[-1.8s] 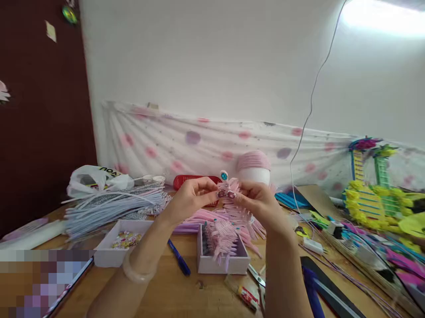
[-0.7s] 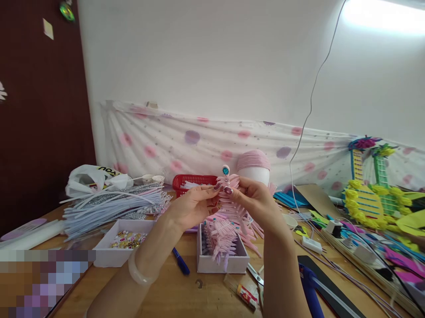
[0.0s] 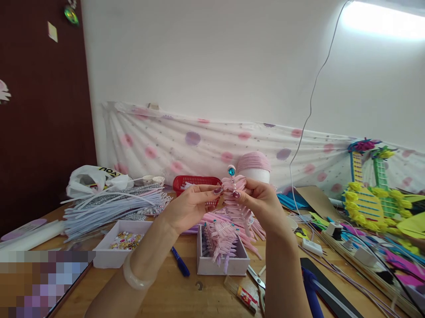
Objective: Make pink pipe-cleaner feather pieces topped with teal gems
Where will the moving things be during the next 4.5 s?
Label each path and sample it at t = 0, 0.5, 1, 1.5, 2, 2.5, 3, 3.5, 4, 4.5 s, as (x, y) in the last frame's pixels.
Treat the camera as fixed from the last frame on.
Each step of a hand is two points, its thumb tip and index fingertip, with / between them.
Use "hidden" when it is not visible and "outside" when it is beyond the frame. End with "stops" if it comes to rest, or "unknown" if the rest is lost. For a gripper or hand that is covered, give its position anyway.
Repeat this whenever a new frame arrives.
pink pipe-cleaner feather with teal gem: (234, 195) (232, 193) (226, 195) (225, 197) (230, 195) (228, 197) (229, 196) (229, 196) (235, 192) (223, 199)
left hand: (222, 194)/(223, 191) (225, 194)/(223, 190) (220, 198)/(218, 196) (224, 203)/(218, 200) (220, 199)/(220, 195) (218, 198)/(222, 196) (221, 198)/(223, 196) (222, 202)/(222, 195) (227, 200)/(225, 192) (221, 209)/(219, 207)
right hand: (229, 198)/(230, 194) (227, 194)/(230, 193) (219, 198)/(229, 198) (221, 201)/(230, 201) (225, 197)/(229, 197) (225, 199)/(226, 196) (225, 197)/(226, 196) (225, 198)/(223, 194) (234, 192)/(232, 190) (222, 199)/(228, 202)

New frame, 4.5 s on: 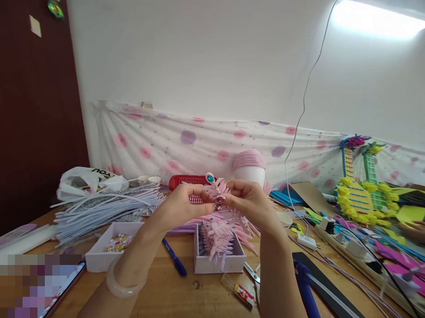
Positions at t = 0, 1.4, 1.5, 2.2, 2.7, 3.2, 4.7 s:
pink pipe-cleaner feather with teal gem: (218, 198) (224, 194) (227, 192) (225, 194) (222, 203) (224, 205) (223, 199)
left hand: (216, 208)/(214, 206) (221, 207)/(218, 204) (219, 205)/(218, 203) (216, 192)/(215, 192) (212, 205)/(214, 200) (210, 208)/(213, 201) (217, 204)/(209, 204)
right hand: (216, 198)/(222, 201) (222, 194)/(226, 198) (224, 190)/(230, 196) (219, 200)/(220, 195) (216, 214)/(224, 210) (220, 219)/(220, 210) (221, 207)/(225, 207)

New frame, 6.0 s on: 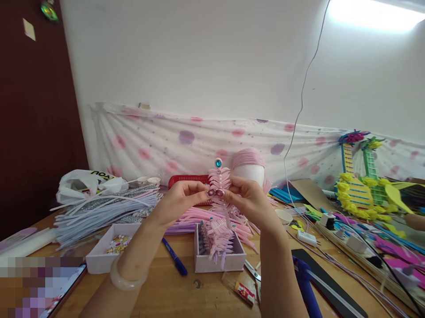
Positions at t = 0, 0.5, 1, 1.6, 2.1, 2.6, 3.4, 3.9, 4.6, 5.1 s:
pink pipe-cleaner feather with teal gem: (220, 187) (216, 191) (216, 192) (218, 188) (218, 190) (217, 189) (219, 194) (222, 188) (228, 185) (220, 187)
left hand: (215, 195)/(213, 193) (211, 202)/(209, 201) (211, 201)/(210, 201) (213, 188)/(208, 189) (210, 200)/(208, 198) (214, 195)/(207, 194) (214, 207)/(211, 206) (218, 197)/(212, 197) (225, 198)/(218, 197) (210, 198)/(213, 199)
right hand: (215, 192)/(226, 198) (212, 196)/(231, 201) (212, 196)/(232, 201) (211, 188)/(220, 196) (214, 196)/(224, 200) (211, 192)/(225, 200) (215, 202)/(229, 204) (217, 195)/(221, 196) (221, 193)/(230, 195) (214, 194)/(219, 196)

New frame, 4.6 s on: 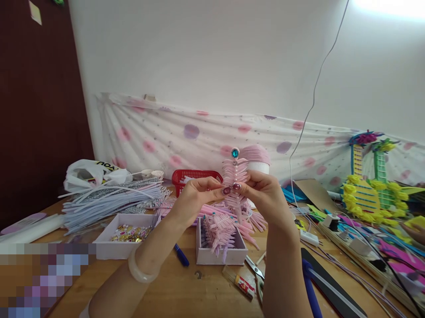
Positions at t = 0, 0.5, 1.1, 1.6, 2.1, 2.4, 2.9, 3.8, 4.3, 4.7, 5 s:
pink pipe-cleaner feather with teal gem: (236, 180) (227, 183) (221, 178) (228, 179) (226, 179) (225, 178) (226, 177) (224, 178) (216, 180) (216, 179) (218, 176)
left hand: (232, 193)/(224, 192) (216, 193)/(219, 194) (212, 183)/(212, 192) (214, 188)/(219, 187) (213, 190)/(220, 188) (213, 188)/(217, 191) (210, 186)/(203, 204) (210, 184)/(212, 189) (204, 189)/(207, 195) (202, 184)/(203, 191) (204, 185)/(205, 189)
right hand: (228, 188)/(236, 190) (221, 189)/(225, 191) (214, 181)/(224, 189) (222, 182)/(229, 187) (221, 182)/(225, 187) (220, 177)/(227, 188) (223, 179)/(230, 190) (221, 179)/(231, 191) (216, 182)/(225, 193) (215, 185)/(219, 192) (218, 182)/(222, 191)

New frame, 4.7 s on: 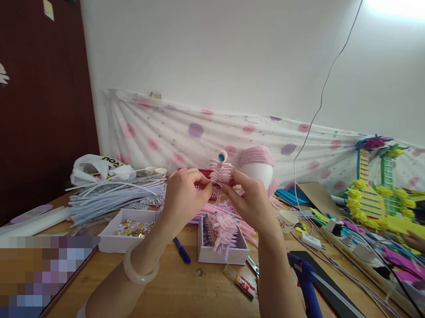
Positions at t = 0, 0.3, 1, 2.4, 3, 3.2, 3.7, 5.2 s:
pink pipe-cleaner feather with teal gem: (221, 178) (224, 175) (225, 181) (230, 174) (230, 173) (232, 172) (238, 168) (242, 166)
left hand: (207, 182)/(209, 189) (209, 183)/(210, 188) (218, 182)/(219, 183) (225, 179)/(222, 181) (215, 186)/(219, 187) (218, 181)/(219, 184) (218, 179)/(224, 179) (214, 183)/(222, 181)
right hand: (221, 184)/(224, 191) (224, 181)/(228, 190) (226, 185)/(229, 193) (231, 173)/(233, 186) (231, 173)/(236, 188) (231, 176)/(241, 187) (236, 173)/(232, 173) (239, 172)/(233, 170)

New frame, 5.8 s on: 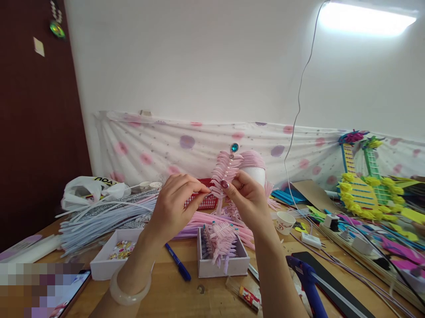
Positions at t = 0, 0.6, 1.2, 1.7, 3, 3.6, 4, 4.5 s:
pink pipe-cleaner feather with teal gem: (225, 176) (229, 174) (224, 178) (216, 184) (206, 208) (206, 209) stops
left hand: (205, 191)/(208, 193) (205, 190)/(209, 193) (209, 195)/(209, 195) (210, 186)/(207, 196) (205, 181)/(203, 195) (205, 182)/(204, 195) stops
right hand: (222, 182)/(221, 181) (225, 180)/(225, 181) (219, 188)/(222, 188) (213, 195)/(217, 196) (223, 185)/(215, 183) (224, 185)/(215, 184) (217, 190)/(210, 191) (219, 187)/(213, 188)

